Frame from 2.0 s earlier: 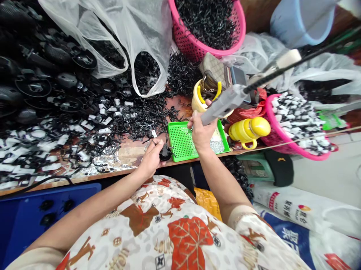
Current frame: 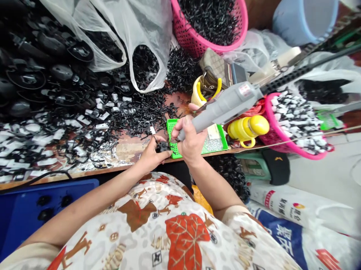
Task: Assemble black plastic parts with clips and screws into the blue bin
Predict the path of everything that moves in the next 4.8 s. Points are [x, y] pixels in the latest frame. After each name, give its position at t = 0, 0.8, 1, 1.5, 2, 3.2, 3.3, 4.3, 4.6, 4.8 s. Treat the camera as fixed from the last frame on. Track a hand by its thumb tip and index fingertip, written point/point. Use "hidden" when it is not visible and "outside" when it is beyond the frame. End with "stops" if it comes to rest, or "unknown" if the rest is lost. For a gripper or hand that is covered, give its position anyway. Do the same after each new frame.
gray electric screwdriver: [220, 110] [189, 104] [184, 106] [181, 103] [176, 89] stops
black plastic beetle assembly: [162, 146] [140, 164] [83, 198] hidden hidden hidden hidden hidden hidden hidden
small white plastic clip: [152, 130] [152, 130] [152, 130] [152, 130] [152, 130] hidden hidden [138, 148] [132, 147] [135, 147]
small black plastic connector: hidden hidden hidden hidden hidden [144, 138] [140, 144] [132, 154] stops
left hand: [173, 151]/[165, 143] [146, 172]/[144, 160] [91, 203]/[95, 194] [105, 174]/[108, 172] [140, 156]/[141, 155] [143, 135]/[141, 134] [138, 142]/[135, 140] [136, 157]/[135, 150] [131, 153]/[129, 144] [134, 154]/[133, 145]
right hand: [187, 116]/[191, 105] [173, 110]/[177, 107] [164, 117]/[172, 111] [161, 112]/[172, 102] [177, 123]/[180, 115] [154, 140]/[155, 137] [143, 144]/[145, 142] [133, 146]/[133, 145] [134, 147]/[135, 150] [134, 143]/[135, 146]

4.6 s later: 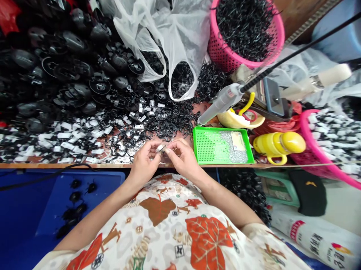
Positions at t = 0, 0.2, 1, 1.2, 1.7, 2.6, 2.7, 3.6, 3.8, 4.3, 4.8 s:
black plastic beetle shell: hidden hidden hidden hidden hidden [155, 123] [156, 131] [157, 164] [151, 166] [154, 156] [146, 157]
small white plastic clip: [160, 149] [163, 149] [163, 150] [161, 151] [160, 148] [171, 142] [173, 139] [158, 162] hidden hidden hidden
left hand: [162, 154]/[161, 145] [164, 155]/[164, 147] [166, 155]/[162, 148] [165, 155]/[163, 148] [163, 151]/[163, 146] [158, 131]/[154, 121] [160, 140]/[159, 124] [163, 165]/[165, 159] [154, 163]/[154, 157] [158, 154]/[154, 149] [153, 157]/[147, 153]
right hand: [166, 149]/[166, 151] [168, 146]/[168, 149] [170, 146]/[170, 150] [166, 149]/[166, 150] [163, 149]/[158, 146] [171, 149]/[175, 136] [171, 148]/[176, 136] [159, 168]/[157, 157] [167, 157]/[164, 151] [163, 152]/[164, 151] [153, 160]/[147, 151]

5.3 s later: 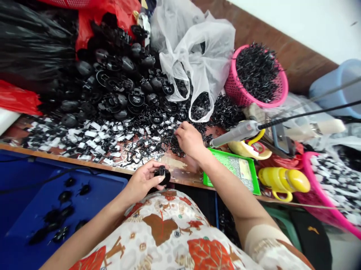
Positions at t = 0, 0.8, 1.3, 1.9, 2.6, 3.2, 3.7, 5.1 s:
black plastic beetle shell: [162, 175] [160, 176] [160, 174] [165, 178] [164, 174] [165, 174] [167, 172] [154, 170]
thin black plastic leg: hidden hidden [171, 156] [166, 171] hidden hidden hidden hidden
left hand: [167, 177]/[164, 169] [168, 175]/[162, 171] [167, 170]/[161, 167] [174, 179]/[169, 173] [170, 173]/[166, 168] [168, 170]/[163, 166] [171, 168]/[166, 165] [156, 160]/[155, 160]
right hand: [178, 134]/[175, 136] [164, 129]/[166, 129] [177, 158]/[176, 160] [167, 170]/[170, 173] [177, 154]/[173, 153] [175, 152]/[176, 152] [173, 159]/[178, 166] [176, 153]/[174, 152]

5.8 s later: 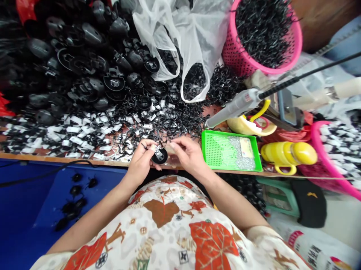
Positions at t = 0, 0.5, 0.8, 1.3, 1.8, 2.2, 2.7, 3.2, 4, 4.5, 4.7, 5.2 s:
black plastic beetle shell: [160, 154] [160, 159] [150, 159] [148, 157] [149, 156] [149, 156] [157, 156] [160, 160] [161, 157] [162, 157] [162, 159] [165, 160]
small black plastic cover: hidden hidden hidden hidden hidden hidden [175, 154] [170, 153] [162, 153] [163, 155] [162, 156] hidden
left hand: [156, 145]/[155, 145] [160, 147]/[159, 147] [147, 145]/[149, 148] [145, 143]/[147, 145] [146, 144]/[147, 145] [145, 144]/[147, 145] [157, 145]/[156, 147] [150, 141]/[164, 149] [166, 160]/[163, 148] [164, 163]/[165, 144] [167, 164]/[167, 147] [171, 169]/[170, 156]
right hand: [171, 144]/[170, 147] [164, 155]/[165, 159] [163, 154]/[158, 153] [176, 101]/[172, 87] [138, 110]/[135, 87] [172, 99]/[168, 98] [171, 159]/[172, 150] [168, 162]/[168, 145] [171, 149]/[166, 142] [166, 166]/[165, 157] [167, 156]/[166, 153] [171, 161]/[171, 165]

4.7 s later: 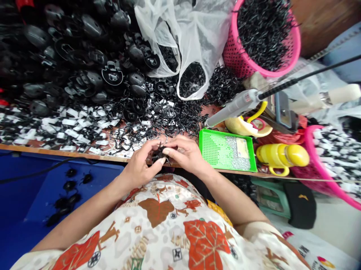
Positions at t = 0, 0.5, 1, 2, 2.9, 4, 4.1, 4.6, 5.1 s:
gray electric screwdriver: [234, 108] [234, 108] [234, 108] [262, 128] [271, 138] [264, 129] [264, 129] [263, 129] [282, 135]
black plastic beetle shell: [158, 155] [161, 156] [168, 149] [195, 151] [194, 150] [198, 157] stops
left hand: [164, 160]/[164, 144] [167, 165]/[166, 153] [175, 149]/[167, 139] [202, 149]/[192, 144] [203, 149]/[193, 145] unknown
right hand: [164, 152]/[163, 149] [167, 158]/[168, 161] [230, 118]/[232, 105] [236, 127]/[240, 124] [229, 138]/[229, 132] [238, 127]/[241, 126] [238, 127]/[242, 125] [237, 128]/[241, 123] [246, 134]/[243, 123]

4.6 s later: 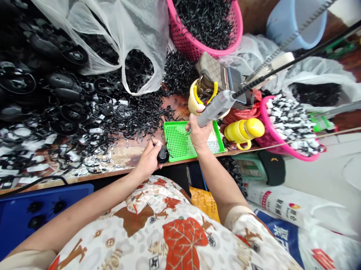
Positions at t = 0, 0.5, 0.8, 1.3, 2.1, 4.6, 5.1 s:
gray electric screwdriver: [214, 110] [219, 113] [206, 114] [224, 112] [215, 115] [181, 107] [178, 105]
left hand: [163, 142]/[161, 146] [163, 142]/[161, 147] [163, 143]/[161, 149] [162, 146]/[161, 148] [173, 156]/[162, 149] unknown
right hand: [191, 114]/[197, 108] [188, 119]/[189, 108] [174, 123]/[177, 118] [192, 118]/[196, 112] [192, 120]/[198, 116] [160, 117]/[171, 108] [161, 114]/[174, 102]

